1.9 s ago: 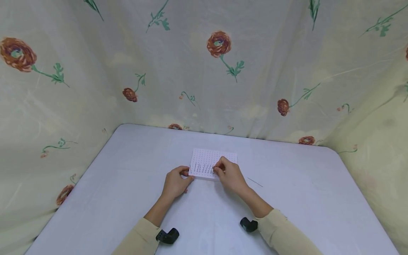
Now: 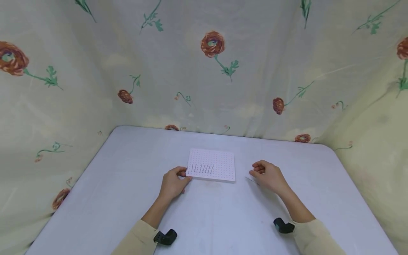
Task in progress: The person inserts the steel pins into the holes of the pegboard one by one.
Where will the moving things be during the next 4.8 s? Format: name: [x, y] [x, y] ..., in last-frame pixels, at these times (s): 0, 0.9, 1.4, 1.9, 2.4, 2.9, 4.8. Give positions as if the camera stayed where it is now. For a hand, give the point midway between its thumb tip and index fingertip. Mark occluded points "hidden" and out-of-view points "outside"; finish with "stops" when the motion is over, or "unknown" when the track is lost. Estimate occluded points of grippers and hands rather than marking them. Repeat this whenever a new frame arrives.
right hand: [253, 167] [266, 184] [265, 185] [258, 182] [255, 181] [255, 181] [261, 164]

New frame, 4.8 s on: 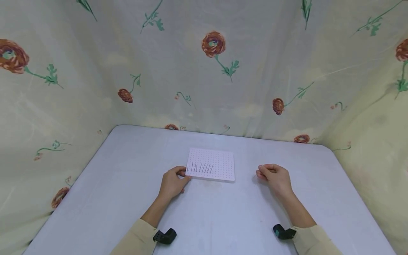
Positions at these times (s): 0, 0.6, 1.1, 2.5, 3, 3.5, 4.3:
thin steel pin: hidden [252, 174] [243, 171] [218, 167] [214, 167] [213, 168] hidden
right hand: [261, 164] [257, 162] [249, 160] [223, 158] [220, 161] [219, 163] unknown

